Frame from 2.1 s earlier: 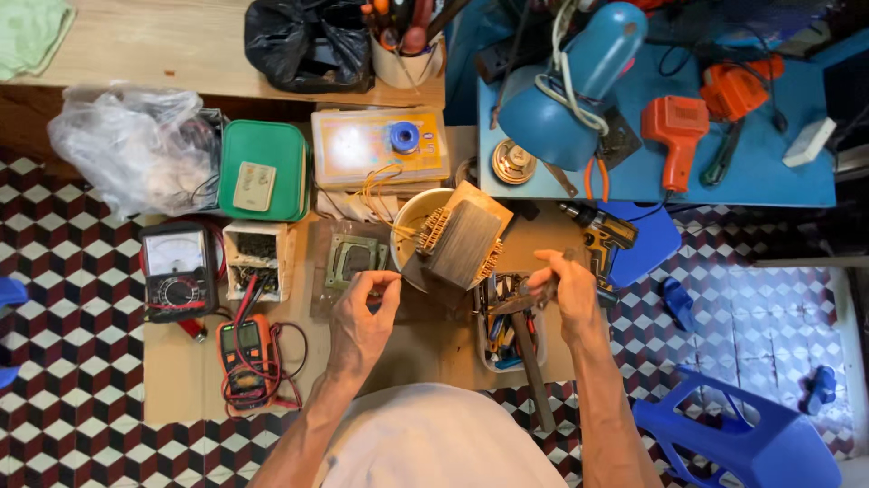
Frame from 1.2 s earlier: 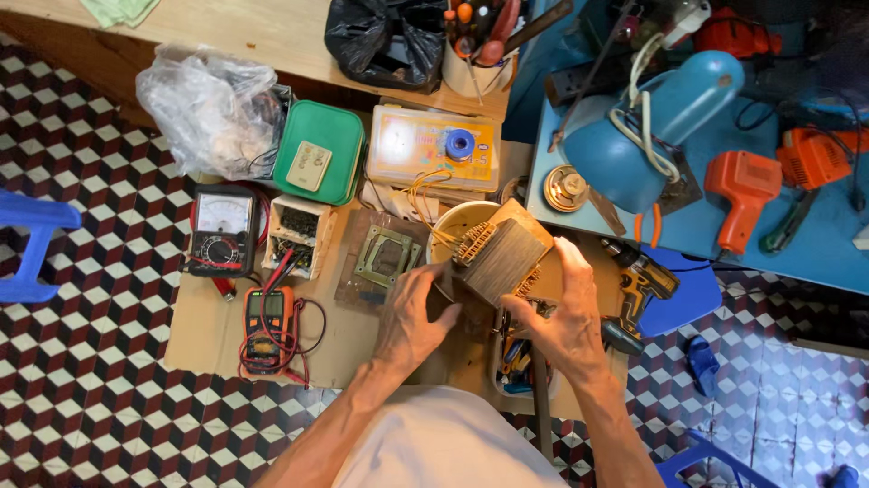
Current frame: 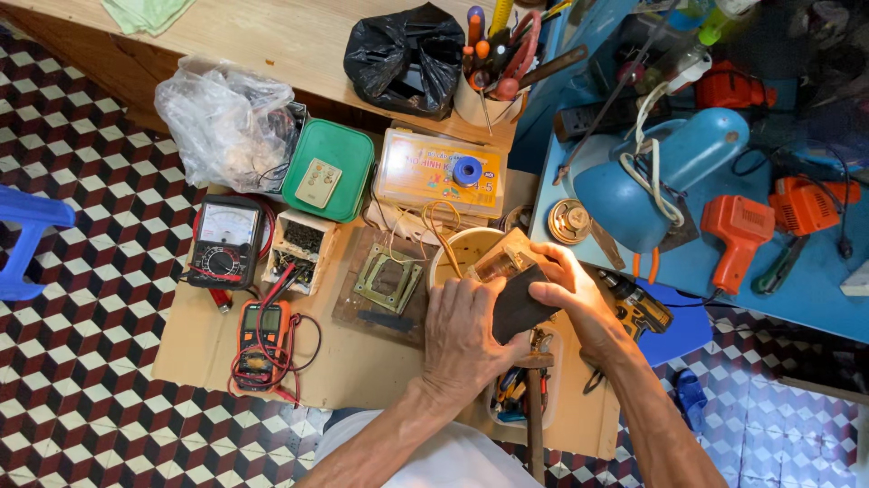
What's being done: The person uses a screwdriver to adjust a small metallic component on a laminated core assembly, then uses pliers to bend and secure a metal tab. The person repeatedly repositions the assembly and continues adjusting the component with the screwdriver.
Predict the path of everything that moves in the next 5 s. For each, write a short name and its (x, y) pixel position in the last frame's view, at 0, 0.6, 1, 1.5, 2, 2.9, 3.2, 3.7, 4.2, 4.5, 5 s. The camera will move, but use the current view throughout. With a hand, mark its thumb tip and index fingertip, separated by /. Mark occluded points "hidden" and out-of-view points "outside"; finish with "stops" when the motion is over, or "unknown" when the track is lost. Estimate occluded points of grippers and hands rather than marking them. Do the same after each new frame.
thin metal lamination strip: hidden hidden hidden hidden (585, 310) (548, 268) (544, 263) (532, 254) (523, 255) hidden hidden
left hand: (519, 331)/(499, 281) (523, 316)/(495, 278) (521, 327)/(487, 282) (407, 315)/(385, 289) (494, 283)/(497, 237) (520, 284)/(523, 256) (519, 282)/(522, 257) (518, 281)/(524, 256) (517, 283)/(528, 253) (514, 282)/(529, 254) (513, 286)/(524, 259)
right hand: (535, 289)/(533, 248) (528, 273)/(519, 259) (599, 263)/(616, 253) (621, 254)/(626, 252) (618, 350)/(604, 330) (551, 283)/(562, 276) (541, 281)/(554, 273) (536, 266)/(549, 262) (527, 252)/(536, 253) (552, 253)/(557, 236) (541, 252)/(541, 238)

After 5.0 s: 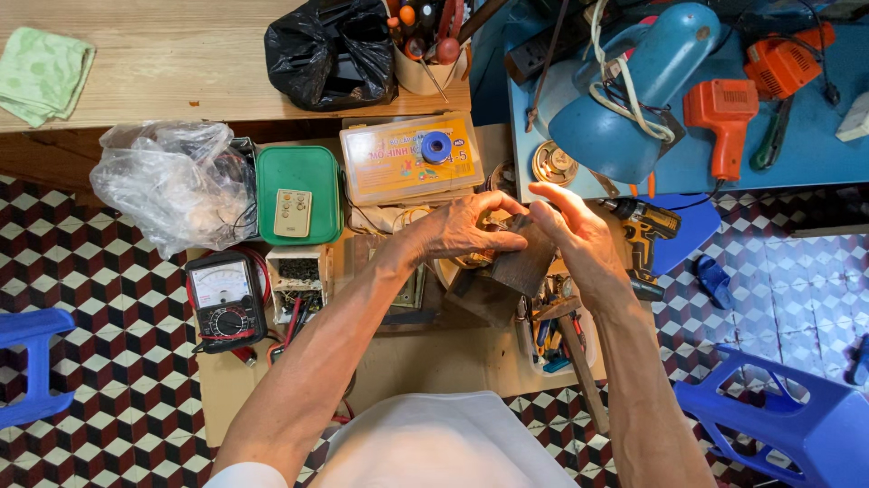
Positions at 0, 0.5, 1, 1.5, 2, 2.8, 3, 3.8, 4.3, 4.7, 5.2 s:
thin metal lamination strip: hidden hidden hidden hidden hidden (553, 223) (540, 219) (537, 220) (525, 218) hidden hidden
left hand: (519, 249)/(521, 216) (518, 245)/(518, 221) (520, 245)/(515, 220) (522, 222)/(523, 216) (518, 225)/(517, 221) (520, 258)/(517, 212) (521, 256)/(516, 210) (522, 255)/(513, 208) (522, 254)/(515, 208) (517, 262)/(520, 216) (514, 258)/(513, 212)
right hand: (538, 208)/(532, 190) (520, 214)/(515, 199) (607, 185)/(611, 191) (601, 176)/(611, 177) (609, 180)/(611, 176) (570, 234)/(570, 226) (557, 230)/(558, 222) (549, 228)/(553, 224) (537, 216)/(543, 211) (542, 212)/(539, 189) (535, 211)/(525, 199)

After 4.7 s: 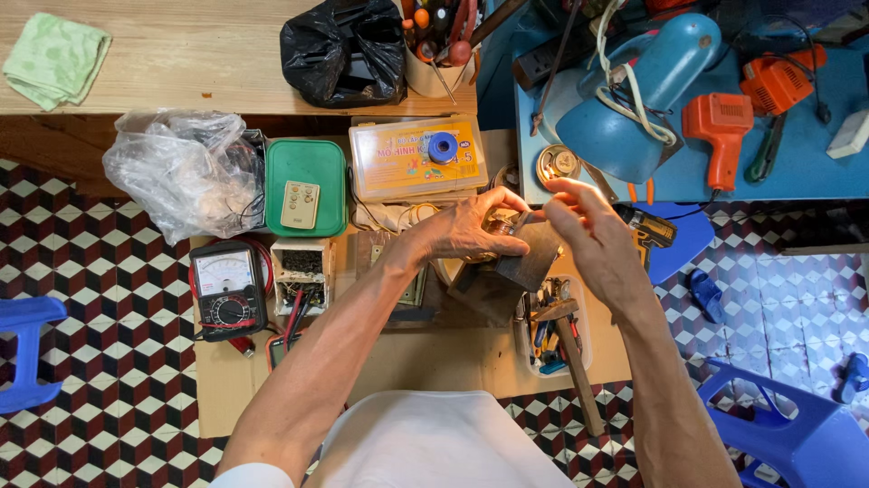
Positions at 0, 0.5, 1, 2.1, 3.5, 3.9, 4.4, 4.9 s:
thin metal lamination strip: hidden hidden hidden (607, 191) (544, 211) (540, 212) stops
right hand: (551, 206)/(548, 185) (543, 207)/(533, 196) (524, 211)/(514, 214) (616, 183)/(628, 180) (558, 216)/(563, 204) (553, 221)/(559, 208) (547, 223)/(554, 213) (543, 234)/(550, 220)

